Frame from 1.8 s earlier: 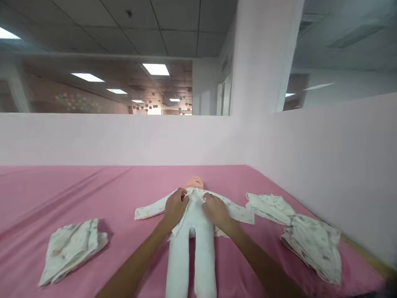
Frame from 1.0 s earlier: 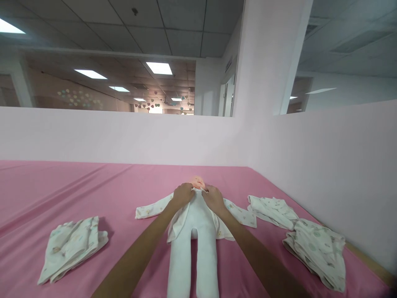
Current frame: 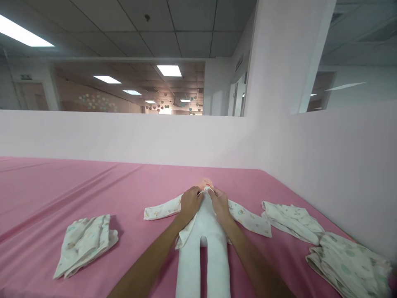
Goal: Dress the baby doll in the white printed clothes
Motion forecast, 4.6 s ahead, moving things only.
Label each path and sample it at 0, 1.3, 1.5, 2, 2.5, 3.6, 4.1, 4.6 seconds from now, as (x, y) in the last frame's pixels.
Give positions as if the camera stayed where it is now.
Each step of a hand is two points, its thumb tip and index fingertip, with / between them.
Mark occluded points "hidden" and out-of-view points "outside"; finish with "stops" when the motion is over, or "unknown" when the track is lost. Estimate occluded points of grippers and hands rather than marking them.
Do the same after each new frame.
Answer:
left hand: (200, 192)/(201, 196) (201, 191)/(201, 196) (201, 191)/(201, 196) (202, 193)/(203, 194) (197, 201)/(199, 202) (202, 200)/(201, 208) (203, 202)/(205, 206) (201, 204)/(203, 207)
right hand: (209, 187)/(206, 193) (206, 199)/(200, 194) (206, 198)/(203, 190) (207, 199)/(204, 191) (213, 202)/(211, 207) (212, 202)/(207, 202) (211, 201)/(205, 201) (209, 203)/(207, 204)

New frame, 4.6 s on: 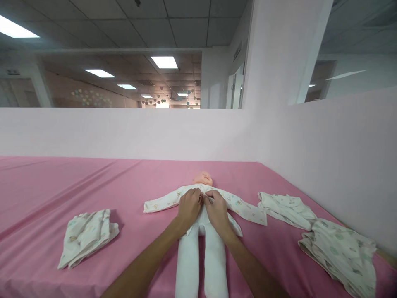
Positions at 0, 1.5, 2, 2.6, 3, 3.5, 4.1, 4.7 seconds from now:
left hand: (198, 196)/(201, 199) (201, 194)/(200, 198) (192, 209)/(194, 209) (199, 208)/(196, 215) (200, 210)/(198, 218) (199, 214)/(197, 219) (203, 210)/(195, 217) (202, 210)/(195, 217)
right hand: (207, 195)/(204, 196) (210, 203)/(208, 196) (223, 211)/(220, 214) (215, 209)/(212, 212) (209, 208)/(202, 206) (206, 217)/(199, 215) (204, 221)/(195, 218) (208, 220)/(201, 207)

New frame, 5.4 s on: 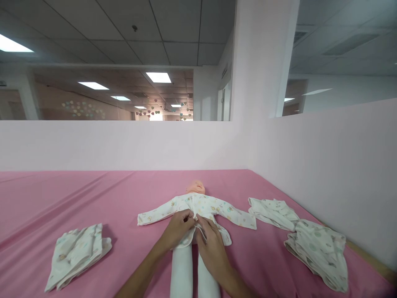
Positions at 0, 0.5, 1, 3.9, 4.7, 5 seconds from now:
white printed baby pants: (77, 253) (77, 253) (77, 253) (89, 253) outside outside
left hand: (193, 219)/(189, 223) (194, 214)/(188, 221) (194, 214)/(189, 223) (103, 231)/(100, 241) (152, 188)/(129, 211) (161, 207)/(140, 226)
right hand: (200, 229)/(195, 214) (199, 230)/(196, 217) (198, 232)/(194, 221) (208, 197)/(208, 194) (170, 226)/(164, 233) (178, 266)/(174, 270)

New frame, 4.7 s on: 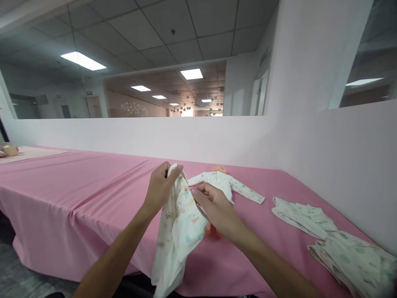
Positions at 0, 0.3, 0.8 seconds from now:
white printed baby pants: (178, 228) (175, 246) (189, 254)
left hand: (183, 166)/(168, 179) (188, 176)/(175, 187) (211, 209)/(195, 210)
right hand: (193, 190)/(189, 196) (197, 215)/(194, 216) (204, 218)/(206, 229)

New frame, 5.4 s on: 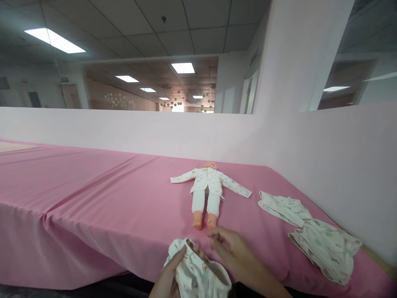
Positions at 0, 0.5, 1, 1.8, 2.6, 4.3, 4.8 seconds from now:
white printed baby pants: (197, 272) (196, 255) (192, 240) (194, 242) (200, 233) (208, 226) (213, 202)
baby doll: (207, 192) (206, 190) (205, 186) (203, 188) (204, 185) (209, 187) (209, 187)
left hand: (193, 245)/(197, 246) (191, 225)/(194, 225) (191, 197)/(195, 196) (191, 198)/(194, 199) (196, 209)/(191, 214) (212, 190)/(211, 186) (205, 180)/(201, 183)
right hand: (212, 237)/(206, 243) (201, 217)/(191, 213) (194, 198)/(193, 202) (193, 204)/(195, 208) (208, 185)/(209, 188) (216, 227)/(218, 232) (237, 186)/(241, 191)

